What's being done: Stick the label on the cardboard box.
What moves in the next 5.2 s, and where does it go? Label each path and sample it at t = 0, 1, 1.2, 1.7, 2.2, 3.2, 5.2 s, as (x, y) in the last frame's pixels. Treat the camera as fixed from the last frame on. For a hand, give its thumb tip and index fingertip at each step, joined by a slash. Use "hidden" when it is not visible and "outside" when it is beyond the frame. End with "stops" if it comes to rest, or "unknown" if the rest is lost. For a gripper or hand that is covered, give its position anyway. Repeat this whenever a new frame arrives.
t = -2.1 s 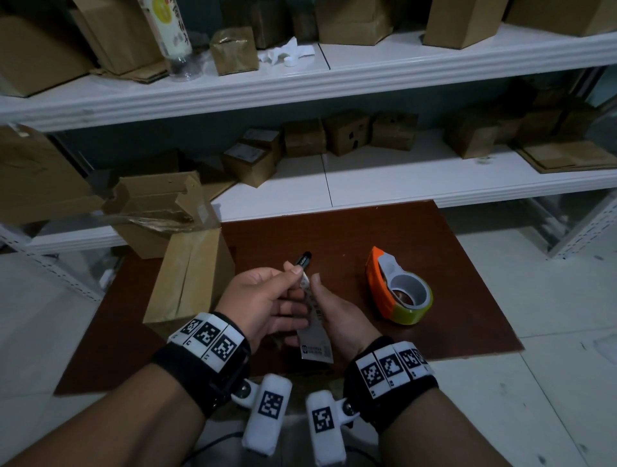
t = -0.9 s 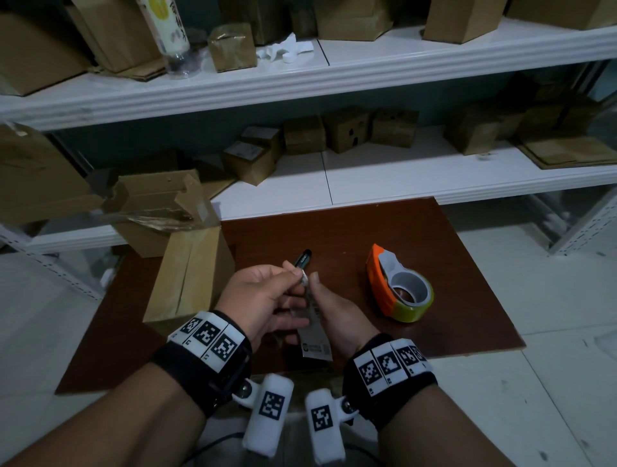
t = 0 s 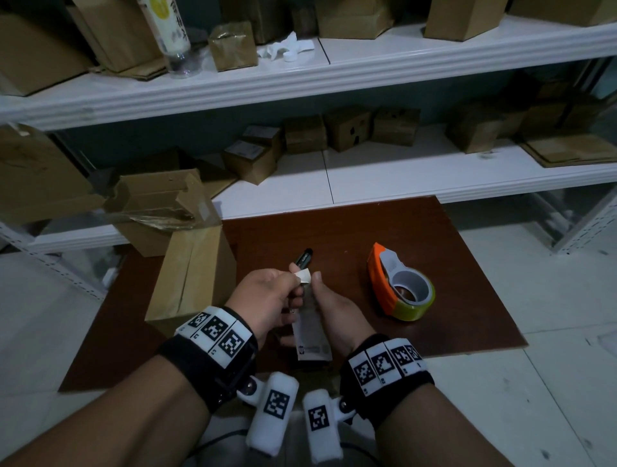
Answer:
printed shipping label: (310, 324) (315, 313) (315, 306) (311, 308) (308, 309) (307, 312) (290, 298)
left hand: (299, 275)/(302, 289) (305, 268)/(306, 278) (296, 281)/(295, 281) (287, 280)/(277, 275) (286, 275)/(284, 272) (292, 274)/(301, 280) (251, 306)/(233, 296)
right hand: (312, 271)/(289, 271) (320, 270)/(295, 266) (335, 259)/(304, 264) (294, 288)/(295, 273) (304, 272)/(292, 273) (313, 266)/(289, 272) (338, 278)/(376, 280)

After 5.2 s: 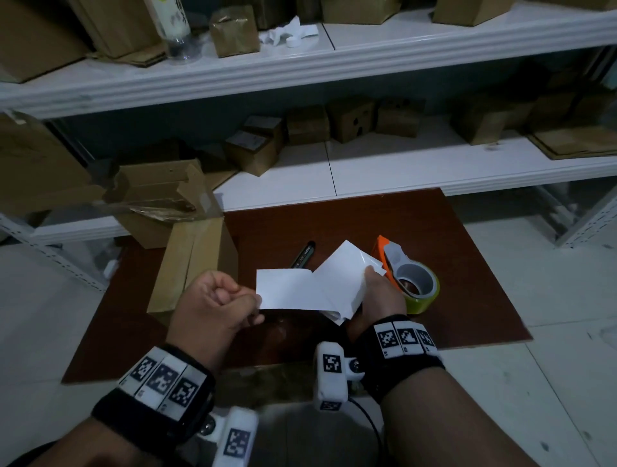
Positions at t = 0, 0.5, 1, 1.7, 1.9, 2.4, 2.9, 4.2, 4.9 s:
printed shipping label: (294, 291) (221, 299) (206, 294) (209, 255) (273, 237) (279, 229) (250, 251) (187, 302) (185, 301)
white backing paper: (347, 276) (338, 292) (368, 294) stops
sealed cardboard box: (195, 263) (195, 263) (195, 263) (195, 263) (195, 263) (199, 272) (212, 301) stops
left hand: (255, 299)/(237, 289) (197, 294)/(176, 287) (178, 301)/(154, 287) (136, 268)/(130, 273) (158, 258)/(152, 261) (200, 279)/(170, 254) (177, 316)/(185, 292) (158, 275)/(157, 278) (168, 265)/(167, 243)
right hand: (342, 271)/(381, 273) (346, 280)/(347, 281) (321, 263)/(326, 251) (253, 262)/(246, 261) (287, 246)/(288, 265) (303, 244)/(290, 261) (273, 247)/(265, 265) (214, 258)/(213, 270) (201, 285)/(203, 297)

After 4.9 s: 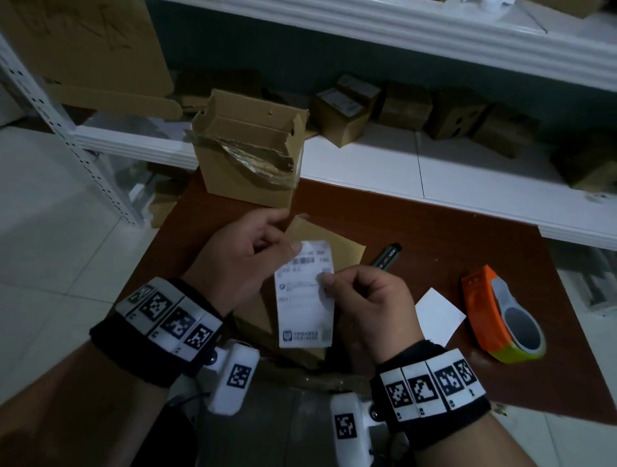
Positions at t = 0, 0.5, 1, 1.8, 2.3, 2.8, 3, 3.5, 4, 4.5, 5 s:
printed shipping label: (305, 294) (318, 268) (310, 283) (301, 282) (300, 281) (301, 285) (304, 287) (303, 283) (308, 279) stops
sealed cardboard box: (297, 291) (297, 291) (297, 291) (297, 291) (297, 291) (297, 291) (301, 290) (301, 287) (305, 285) (306, 284) (309, 281)
left hand: (295, 244)/(295, 214) (292, 270)/(273, 245) (287, 280)/(268, 254) (282, 276)/(264, 258) (281, 283)/(257, 262) (285, 281)/(293, 255) (292, 274)/(298, 251) (299, 283)/(303, 236) (290, 260)/(307, 233) (298, 325)/(299, 232) (304, 326)/(303, 233)
right hand: (325, 279)/(328, 295) (344, 263)/(340, 265) (345, 256)/(346, 267) (332, 253)/(334, 265) (327, 253)/(331, 260) (328, 259)/(351, 236) (319, 271)/(326, 251) (312, 291)/(333, 245) (313, 324)/(312, 286) (312, 308)/(321, 266) (330, 281)/(340, 246)

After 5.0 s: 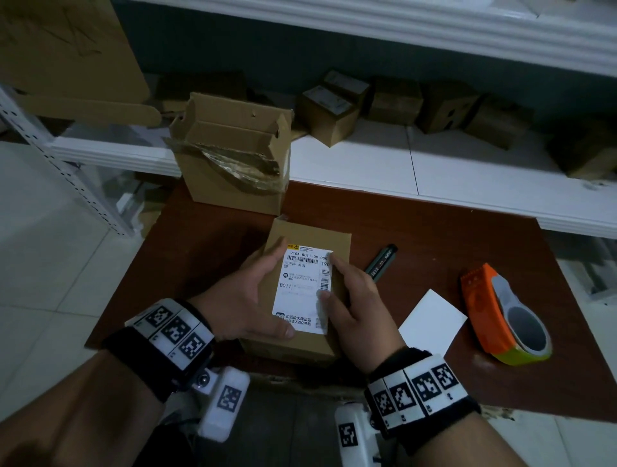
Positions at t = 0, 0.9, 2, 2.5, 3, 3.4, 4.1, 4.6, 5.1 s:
printed shipping label: (303, 289) (300, 285) (282, 274) stops
white backing paper: (431, 325) (431, 325) (431, 325) (431, 325) (431, 325) (431, 325) (446, 354) (429, 296) (403, 301)
sealed cardboard box: (301, 291) (298, 288) (274, 276) stops
black utility knife: (379, 265) (379, 265) (379, 265) (397, 257) (434, 281) (447, 295) (453, 301) (455, 300) (455, 292)
orange tape dispenser: (504, 317) (504, 317) (504, 317) (488, 308) (521, 312) (542, 308) (541, 319) stops
left hand: (295, 342)/(292, 241) (280, 263)/(283, 247) (433, 260)/(419, 245) (397, 292)/(403, 266) (443, 307)/(438, 283) (460, 338)/(425, 297) (450, 363)/(431, 339) (425, 304)/(427, 292) (423, 334)/(416, 301)
right hand: (322, 291)/(331, 252) (314, 276)/(321, 245) (497, 288)/(492, 286) (513, 347)/(518, 335) (544, 343)/(552, 338) (577, 322)/(574, 316) (481, 329)/(476, 334) (489, 324)/(481, 319) (461, 335)/(451, 310)

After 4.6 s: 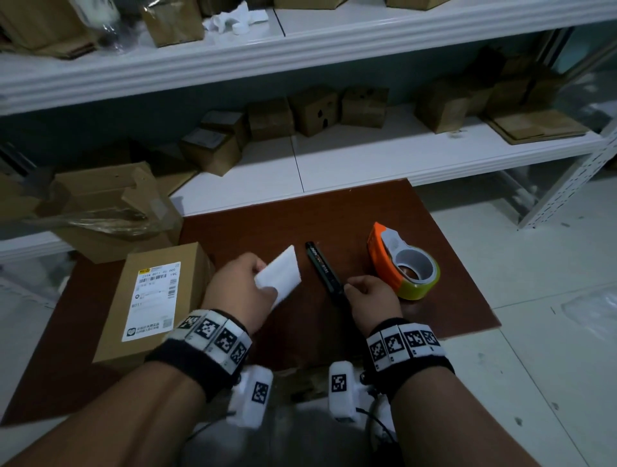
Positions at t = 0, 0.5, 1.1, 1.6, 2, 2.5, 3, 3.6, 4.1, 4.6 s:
printed shipping label: (152, 300) (152, 300) (152, 300) (152, 300) (152, 300) (166, 298) (175, 294) (218, 276) (180, 258) hidden
white backing paper: (280, 276) (282, 287) (305, 282) (305, 283) (306, 281) (298, 281) stops
sealed cardboard box: (156, 304) (156, 304) (156, 304) (156, 304) (156, 304) (175, 304) (182, 302) (223, 286) (217, 273) (213, 278)
black utility knife: (325, 272) (320, 265) (351, 265) (352, 264) (349, 259) (345, 275) stops
left hand: (268, 284)/(265, 274) (297, 309)/(293, 284) (320, 308)/(317, 281) (311, 298)/(293, 274) (308, 289)/(288, 259) (157, 273)/(137, 249) (138, 314)/(140, 313) (184, 293)/(185, 290) (177, 272)/(183, 263) (183, 284)/(174, 265)
right hand: (347, 282)/(345, 280) (320, 300)/(319, 281) (335, 302)/(349, 288) (332, 297)/(349, 285) (334, 271)/(339, 266) (228, 277)/(224, 287) (188, 314)/(191, 309) (241, 288)/(238, 286) (225, 284)/(251, 262) (218, 291)/(225, 278)

